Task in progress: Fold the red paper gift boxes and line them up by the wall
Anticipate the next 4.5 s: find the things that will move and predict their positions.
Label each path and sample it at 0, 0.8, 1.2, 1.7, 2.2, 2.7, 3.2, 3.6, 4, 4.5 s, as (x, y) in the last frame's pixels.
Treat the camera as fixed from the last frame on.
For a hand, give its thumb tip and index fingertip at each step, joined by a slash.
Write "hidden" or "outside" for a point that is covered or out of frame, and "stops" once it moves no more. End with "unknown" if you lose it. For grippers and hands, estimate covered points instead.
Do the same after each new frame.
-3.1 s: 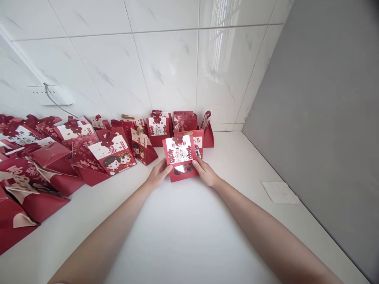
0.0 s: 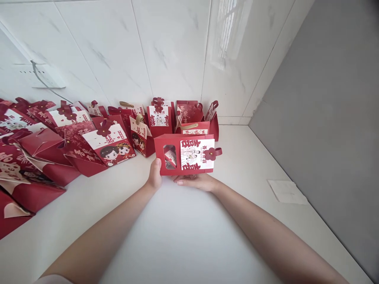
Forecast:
red gift box with window and white flap: (185, 154) (187, 150) (178, 138) (185, 144) (174, 154) (175, 154) (175, 153) (175, 153) stops
left hand: (156, 158)/(174, 156) (161, 153)/(176, 157) (173, 161)/(175, 152) (170, 160)/(176, 149) (158, 151)/(169, 146) (162, 152)/(167, 144) (161, 152)/(170, 146) (161, 152)/(170, 146) (179, 167)/(170, 146) (174, 161)/(171, 147)
right hand: (178, 182)/(174, 178) (178, 182)/(176, 177) (178, 179)/(181, 160) (186, 166)/(185, 152) (189, 165)/(184, 155) (189, 164)/(185, 156) stops

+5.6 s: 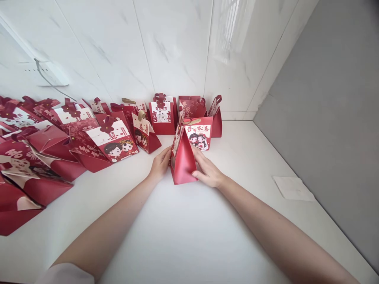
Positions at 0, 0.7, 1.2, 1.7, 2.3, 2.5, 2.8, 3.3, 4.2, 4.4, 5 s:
red gift box with window and white flap: (183, 156) (185, 152) (185, 151) (182, 150) (181, 149) (181, 148) (182, 148) (183, 147) (172, 148) (181, 148) (179, 141)
left hand: (173, 150)/(176, 145) (177, 164)/(182, 142) (181, 164)/(185, 143) (175, 159)/(180, 147) (167, 149)/(173, 142) (168, 148)/(173, 141) (168, 149)/(175, 144) (169, 149)/(176, 146) (166, 150)/(180, 150) stops
right hand: (192, 176)/(188, 144) (193, 162)/(187, 145) (192, 163)/(189, 145) (193, 161)/(197, 138) (194, 158)/(191, 158) (194, 157)/(190, 159) (194, 157)/(189, 159) (197, 152)/(189, 155) (188, 171)/(186, 148) (186, 174)/(180, 155) (189, 170)/(184, 168)

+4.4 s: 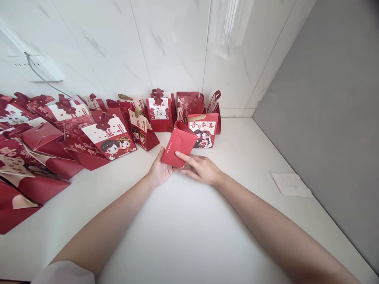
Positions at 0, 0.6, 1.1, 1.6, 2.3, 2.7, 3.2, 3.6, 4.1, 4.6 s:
red gift box with window and white flap: (179, 145) (177, 138) (180, 145) (178, 145) (183, 146) (177, 137) (186, 148) (188, 143) (178, 144) (180, 143)
left hand: (164, 146)/(179, 146) (165, 146)/(177, 145) (170, 151)/(168, 136) (175, 155)/(167, 136) (185, 169)/(171, 137) (182, 160)/(165, 136) (179, 165)/(186, 151) (179, 162)/(172, 138) (168, 152)/(177, 143) (172, 152)/(178, 144)
right hand: (183, 172)/(177, 152) (187, 168)/(182, 165) (189, 162)/(198, 171) (191, 158)/(199, 165) (192, 156)/(197, 162) (199, 149)/(198, 148) (208, 146)/(216, 125) (205, 147)/(223, 125) (189, 166)/(191, 139) (189, 163)/(191, 138)

